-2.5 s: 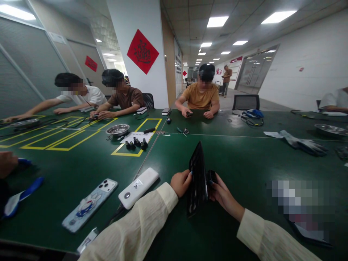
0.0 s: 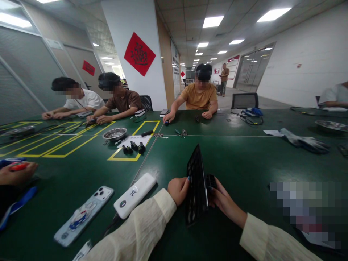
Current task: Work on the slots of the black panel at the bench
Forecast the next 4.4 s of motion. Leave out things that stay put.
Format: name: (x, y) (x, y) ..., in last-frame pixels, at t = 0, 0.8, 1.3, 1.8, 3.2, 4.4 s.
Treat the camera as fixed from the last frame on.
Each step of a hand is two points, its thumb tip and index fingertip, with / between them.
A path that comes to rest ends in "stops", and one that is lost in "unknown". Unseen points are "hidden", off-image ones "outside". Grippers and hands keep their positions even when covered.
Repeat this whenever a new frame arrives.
black plastic slotted panel: (196, 185) (194, 187) (191, 204) (191, 205) (187, 198) (195, 169)
small black mounting bracket: (211, 188) (209, 189) (208, 189) (210, 183) (194, 183) (201, 160)

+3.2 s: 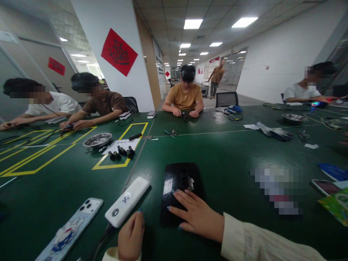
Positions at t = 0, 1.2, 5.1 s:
black plastic slotted panel: (181, 193) (186, 167) (258, 145)
small black mounting bracket: (187, 180) (191, 158) hidden
left hand: (140, 212)/(142, 227) (152, 214)/(151, 229) (154, 213)/(154, 228)
right hand: (180, 230)/(169, 208) (175, 188)/(171, 173) unknown

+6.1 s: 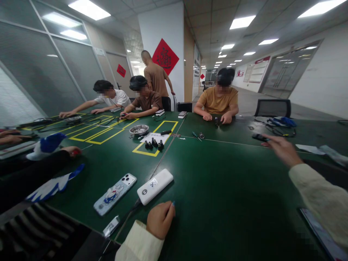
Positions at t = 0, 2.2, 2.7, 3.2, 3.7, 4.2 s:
black plastic slotted panel: (329, 173) hidden (347, 164) (235, 166) (212, 172) (212, 175)
left hand: (174, 204)/(173, 217) (176, 203)/(174, 215) (176, 203)/(173, 215) (174, 202)/(171, 214) (176, 207)/(165, 216) (173, 205)/(162, 212)

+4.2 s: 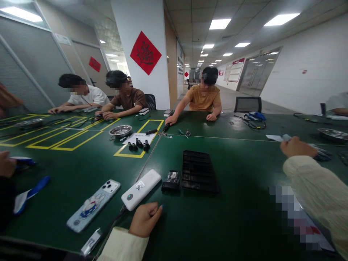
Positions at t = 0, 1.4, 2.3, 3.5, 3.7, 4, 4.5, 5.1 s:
black plastic slotted panel: (198, 172) (198, 172) (198, 172) (197, 170) (197, 168) (204, 169) (205, 183) (196, 164)
left hand: (161, 207)/(149, 217) (160, 207)/(150, 217) (161, 209)/(151, 220) (161, 209)/(152, 219) (161, 209)/(152, 220) (162, 208)/(153, 219) (162, 209)/(153, 220) (184, 216)/(185, 217)
right hand: (285, 141)/(293, 144) (282, 156)/(280, 158) (218, 168)/(215, 160) (208, 190)/(208, 167) (208, 186)/(209, 164) (217, 179)/(215, 161) (214, 152)/(222, 160) (231, 160)/(225, 169)

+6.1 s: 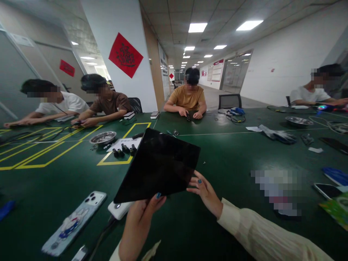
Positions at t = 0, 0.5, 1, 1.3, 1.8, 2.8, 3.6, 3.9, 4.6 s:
black plastic slotted panel: (160, 167) (128, 163) (159, 194) (178, 213) (183, 210) (187, 213) (195, 223) (200, 225) (198, 202)
small black mounting bracket: (159, 187) (160, 190) (191, 165) (208, 152) (199, 178) (195, 187) (197, 197) (200, 194) (210, 184)
tiny silver screw: (205, 162) (205, 162) (205, 162) (205, 162) (205, 162) (205, 162) (205, 162) (195, 159) (161, 148)
left hand: (161, 196)/(162, 194) (129, 196)/(129, 196) unknown
right hand: (197, 179)/(191, 172) (163, 200)/(157, 184) (192, 162)/(186, 162) (212, 148)/(207, 140) (198, 169)/(190, 162) (188, 183)/(185, 178) (194, 196)/(190, 189) (194, 195)/(189, 188) (206, 174)/(200, 166)

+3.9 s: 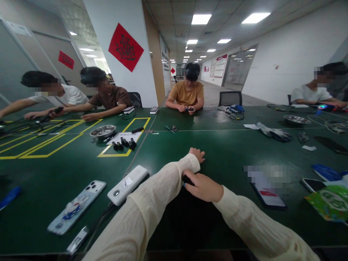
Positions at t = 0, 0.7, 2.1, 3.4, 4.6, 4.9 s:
black plastic slotted panel: (190, 212) (190, 192) (193, 164) stops
small black mounting bracket: (186, 181) (201, 175) hidden hidden hidden hidden
tiny silver screw: (189, 153) (156, 140) (183, 164) hidden hidden hidden
left hand: (206, 159)/(202, 155) (159, 138)/(159, 141) (183, 166)/(185, 163) (180, 171)/(182, 169) stops
right hand: (186, 185)/(182, 179) (199, 166)/(194, 160) (202, 162)/(199, 158) (201, 162)/(199, 158) (201, 162)/(198, 159) (201, 161)/(196, 159)

